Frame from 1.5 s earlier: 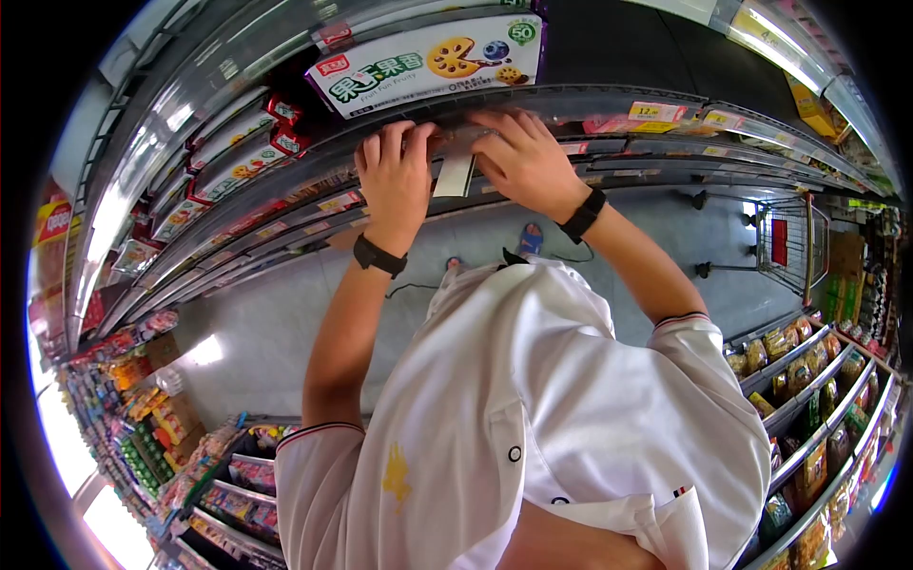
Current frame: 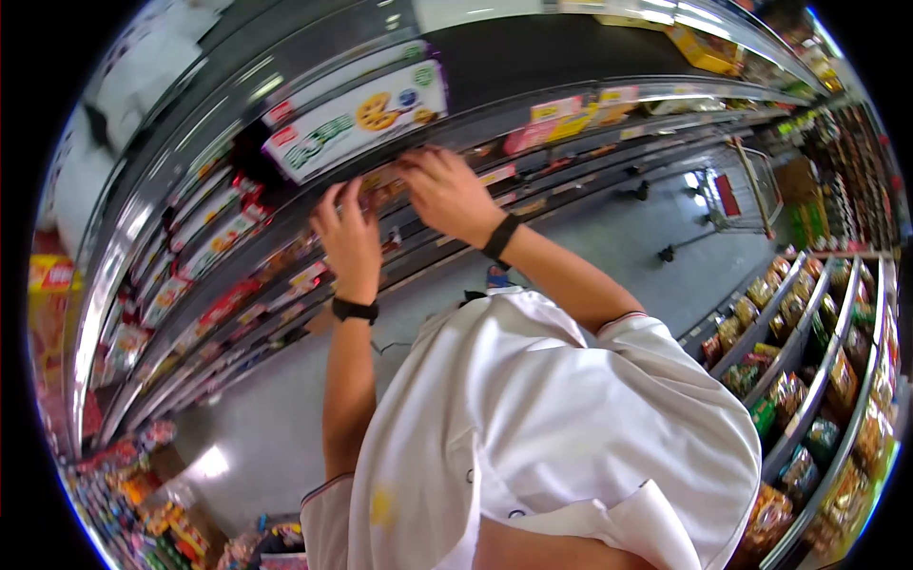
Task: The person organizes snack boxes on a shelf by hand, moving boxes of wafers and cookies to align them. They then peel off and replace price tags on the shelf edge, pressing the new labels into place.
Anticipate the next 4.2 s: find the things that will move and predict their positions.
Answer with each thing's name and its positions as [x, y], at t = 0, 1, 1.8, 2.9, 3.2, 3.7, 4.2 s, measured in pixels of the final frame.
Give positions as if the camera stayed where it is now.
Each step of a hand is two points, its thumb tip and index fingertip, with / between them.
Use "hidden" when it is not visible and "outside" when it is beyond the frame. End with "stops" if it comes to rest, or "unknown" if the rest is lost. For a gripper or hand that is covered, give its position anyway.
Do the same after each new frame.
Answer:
red and yellow price tag marked 12: [556, 108] [556, 108] [556, 111] [564, 129] [564, 128] [562, 128] [555, 114]
left hand: [372, 196]/[357, 178] [521, 139]/[522, 123] [543, 129]/[533, 108] [546, 122]/[537, 113] [550, 120]/[541, 113] [544, 130]/[545, 110] [534, 135]/[538, 109]
right hand: [415, 191]/[399, 168] [594, 113]/[601, 100] [584, 109]/[592, 99] [584, 147]/[595, 113] [582, 154]/[596, 114] [588, 141]/[593, 115] [587, 120]/[585, 101]

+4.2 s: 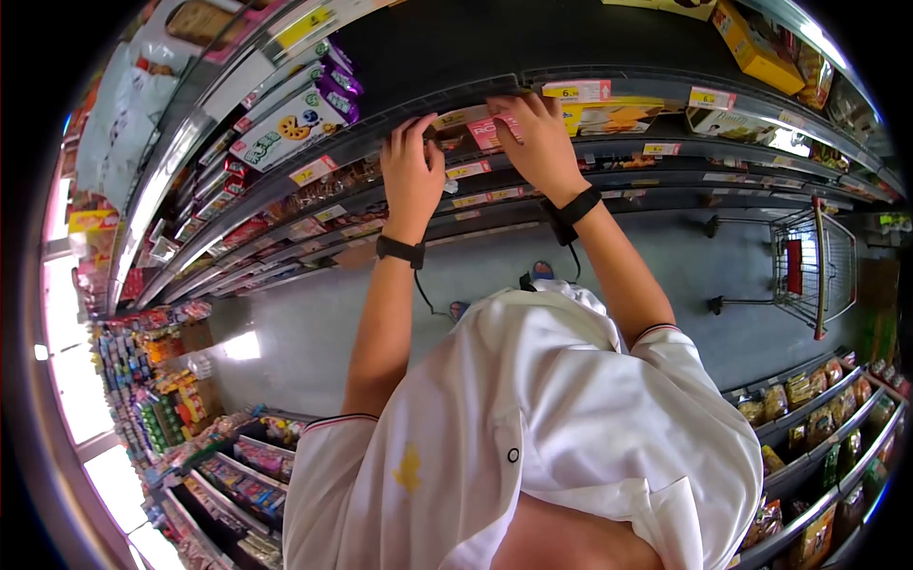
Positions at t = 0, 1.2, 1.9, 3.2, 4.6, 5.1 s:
left hand: [431, 142]/[433, 115] [434, 153]/[423, 124] [431, 149]/[419, 127] [437, 142]/[429, 131] [442, 150]/[436, 127] [440, 144]/[435, 121]

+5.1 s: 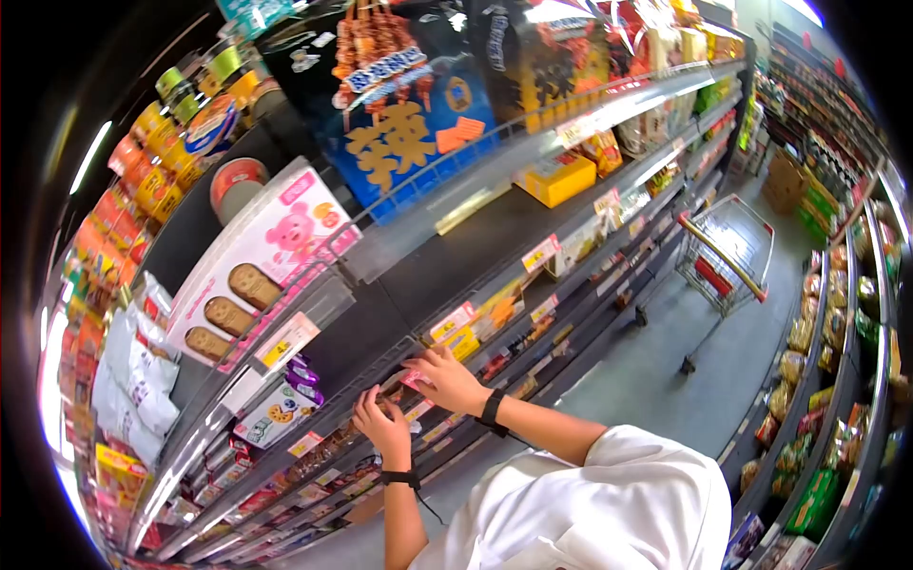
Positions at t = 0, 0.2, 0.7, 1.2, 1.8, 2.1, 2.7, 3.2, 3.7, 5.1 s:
left hand: [385, 401]/[374, 386] [383, 400]/[373, 384] [384, 399]/[373, 381] [383, 397]/[370, 382] [383, 396]/[371, 379] [390, 406]/[383, 392] [734, 541]/[771, 504] [852, 367]/[879, 334] unknown
right hand: [420, 384]/[406, 364] [419, 385]/[405, 362] [424, 383]/[408, 360] [467, 384]/[455, 366] [572, 436]/[568, 423] [614, 427]/[607, 414] [888, 357]/[903, 338] [878, 226]/[877, 183] unknown

